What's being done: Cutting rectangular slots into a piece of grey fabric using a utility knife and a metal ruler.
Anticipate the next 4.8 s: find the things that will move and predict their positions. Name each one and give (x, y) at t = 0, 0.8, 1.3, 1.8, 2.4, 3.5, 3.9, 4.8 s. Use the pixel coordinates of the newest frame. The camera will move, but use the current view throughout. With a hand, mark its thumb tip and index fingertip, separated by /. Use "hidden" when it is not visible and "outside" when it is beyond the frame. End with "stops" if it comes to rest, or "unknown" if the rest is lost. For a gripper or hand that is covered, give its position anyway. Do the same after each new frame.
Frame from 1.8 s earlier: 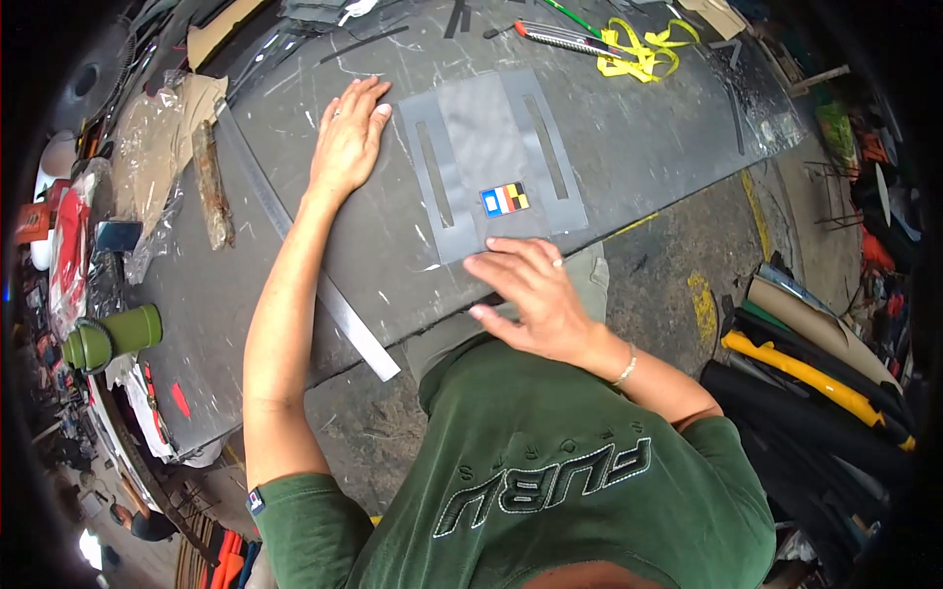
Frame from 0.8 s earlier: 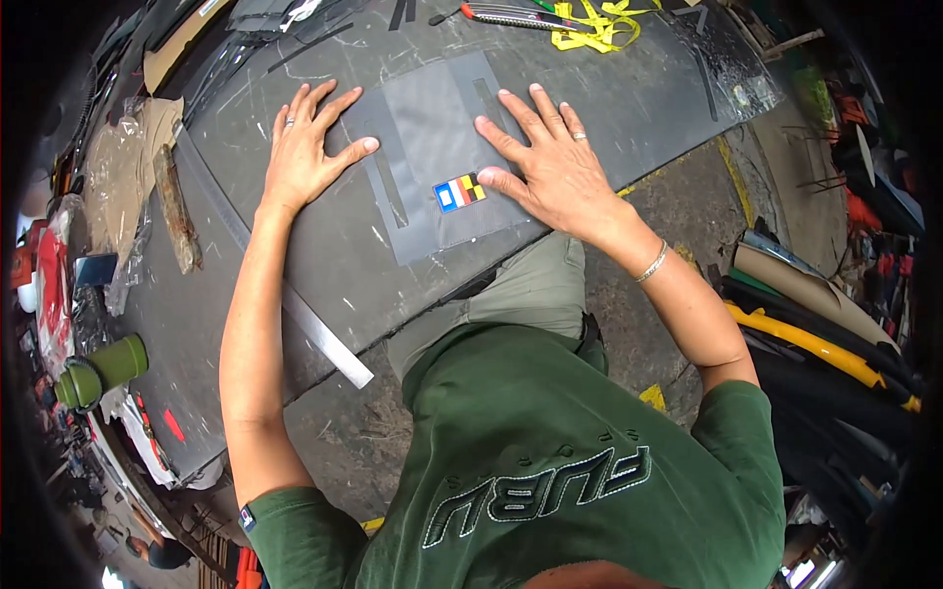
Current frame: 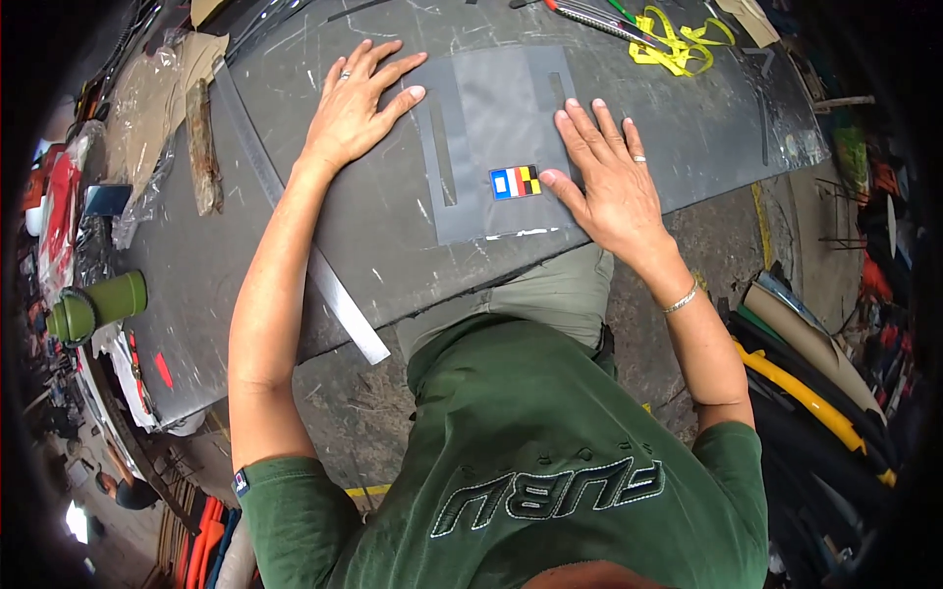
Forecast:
silver and black utility knife: (594, 19) (594, 19) (594, 19) (594, 19) (594, 19) (594, 19) (594, 19) (569, 19)
left hand: (422, 93)/(423, 57) (378, 96)/(388, 46) (450, 132)/(409, 49) (449, 126)/(414, 51) (424, 86)/(415, 49) (404, 76)/(408, 46) (398, 91)/(409, 49) (403, 92)/(390, 55)
right hand: (551, 176)/(567, 113) (547, 177)/(563, 112) (553, 176)/(571, 112) (553, 177)/(573, 113) (568, 153)/(585, 105) (658, 130)/(656, 125) (655, 128)/(656, 122) (580, 29)/(599, 6)

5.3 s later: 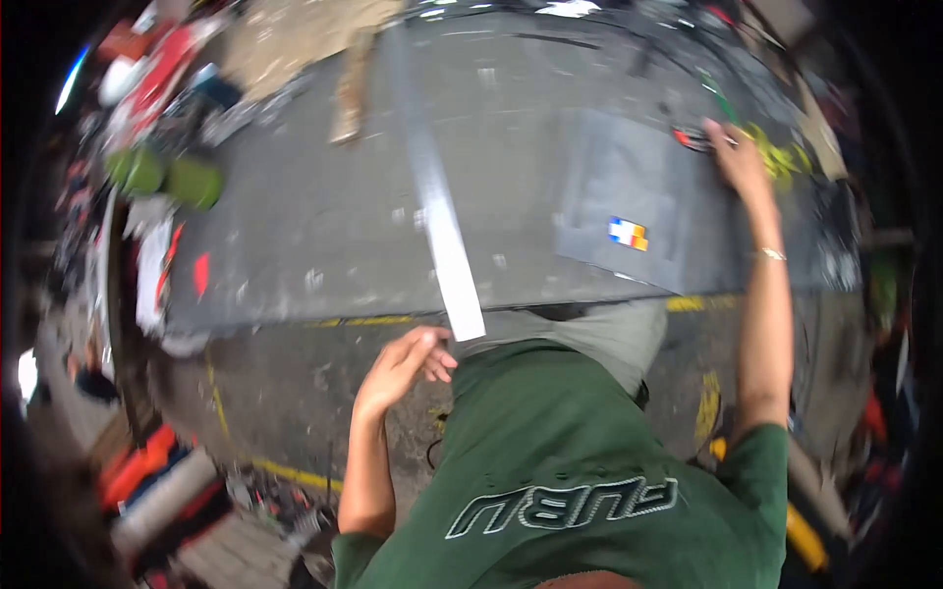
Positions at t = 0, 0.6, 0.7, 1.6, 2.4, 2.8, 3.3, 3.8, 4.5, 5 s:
silver and black utility knife: (704, 141) (749, 176) (744, 189) (713, 195) stops
translucent plastic blade case: hidden hidden hidden hidden hidden hidden (398, 143) (683, 268) (696, 249) (691, 257)
left hand: (443, 338)/(458, 347) (476, 335)/(491, 338) (521, 334)/(533, 340) (419, 302)/(416, 278) (253, 149)/(254, 141) (236, 144)/(232, 142) (396, 147)/(388, 143) (696, 287)/(685, 257) (707, 271)/(694, 250) (697, 280)/(692, 255)
right hand: (714, 121)/(725, 136) (735, 195)/(752, 185) (730, 212)/(755, 195) (610, 180)/(611, 162) (406, 234)/(403, 206) (377, 239)/(382, 210) (464, 126)/(454, 116) (772, 244)/(744, 248) (715, 261)/(707, 246) (717, 287)/(722, 279)

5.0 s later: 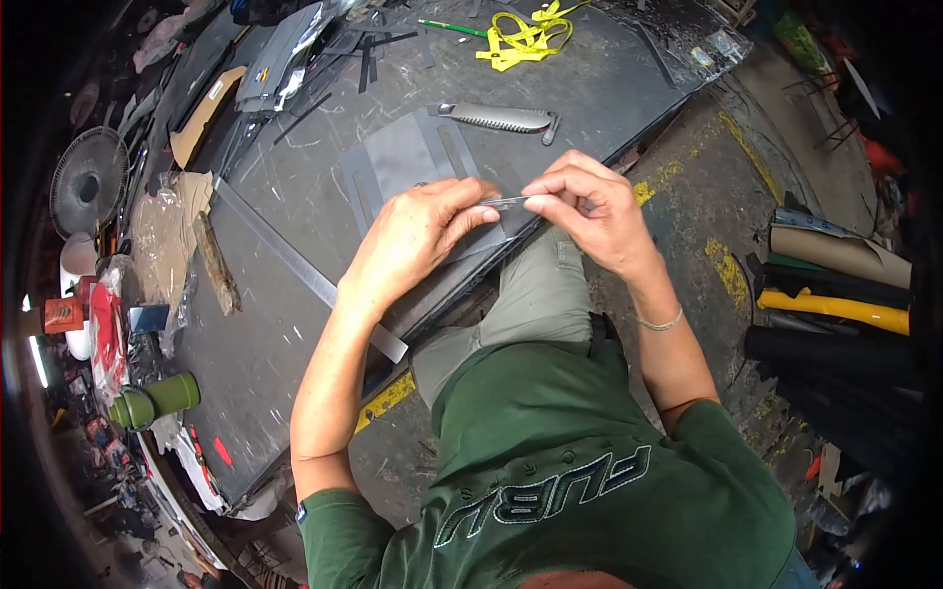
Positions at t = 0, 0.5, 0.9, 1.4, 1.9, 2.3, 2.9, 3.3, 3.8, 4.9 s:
silver and black utility knife: (498, 118) (498, 118) (498, 118) (498, 118) (498, 118) (498, 118) (498, 118) (498, 118) (498, 118) (479, 174)
translucent plastic blade case: (483, 205) (469, 220) (487, 227) (487, 215) (485, 221) (488, 227) (473, 239) (472, 257) (221, 359) (214, 372)
clear blade case cap: hidden (575, 206) (534, 193) (524, 200) (513, 207) (516, 211) (494, 223) (490, 236) (219, 345) (206, 355)
segmented snap-off blade: (508, 200) (536, 102) (518, 76) (520, 73) (522, 81) (521, 85) (482, 107) (456, 129) (501, 163) hidden
left hand: (503, 219)/(490, 199) (494, 221)/(496, 219) (516, 229)/(519, 211) (517, 218)/(514, 194) (516, 219)/(511, 205) (522, 227)/(510, 206) (516, 234)/(501, 227) (506, 265)/(496, 256) (220, 358)/(197, 349) (467, 190)/(446, 146)
right hand: (538, 203)/(535, 193) (601, 123)/(589, 121) (581, 106)/(572, 115) (567, 109)/(558, 118) (565, 114)/(556, 125) (570, 118)/(554, 123) (536, 126)/(525, 136) (518, 140)/(507, 145) (558, 160)/(551, 156) (504, 154)/(478, 167)

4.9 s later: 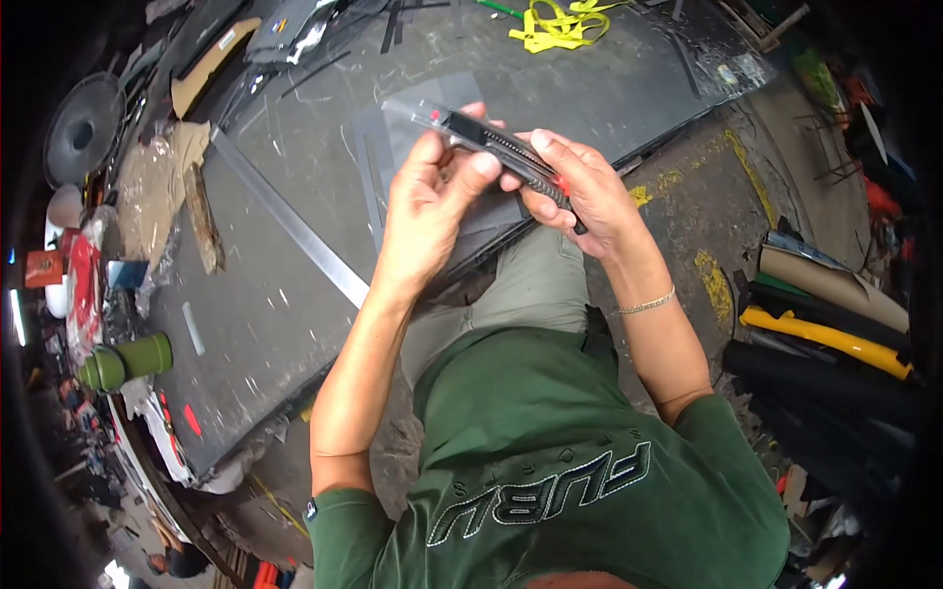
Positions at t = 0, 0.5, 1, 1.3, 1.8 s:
silver and black utility knife: (501, 150) (521, 140) (542, 180) (485, 151) (525, 147)
red knife end cap: (564, 186) (578, 117) (587, 66) (552, 80) (578, 82)
left hand: (500, 160)/(480, 114) (540, 173)/(547, 125) (553, 202)/(553, 159) (506, 163)/(490, 117) (539, 150)/(526, 105)
right hand: (542, 131)/(509, 141) (586, 89)/(559, 75) (599, 63)/(578, 53) (561, 76)/(565, 56) (538, 103)/(503, 145)

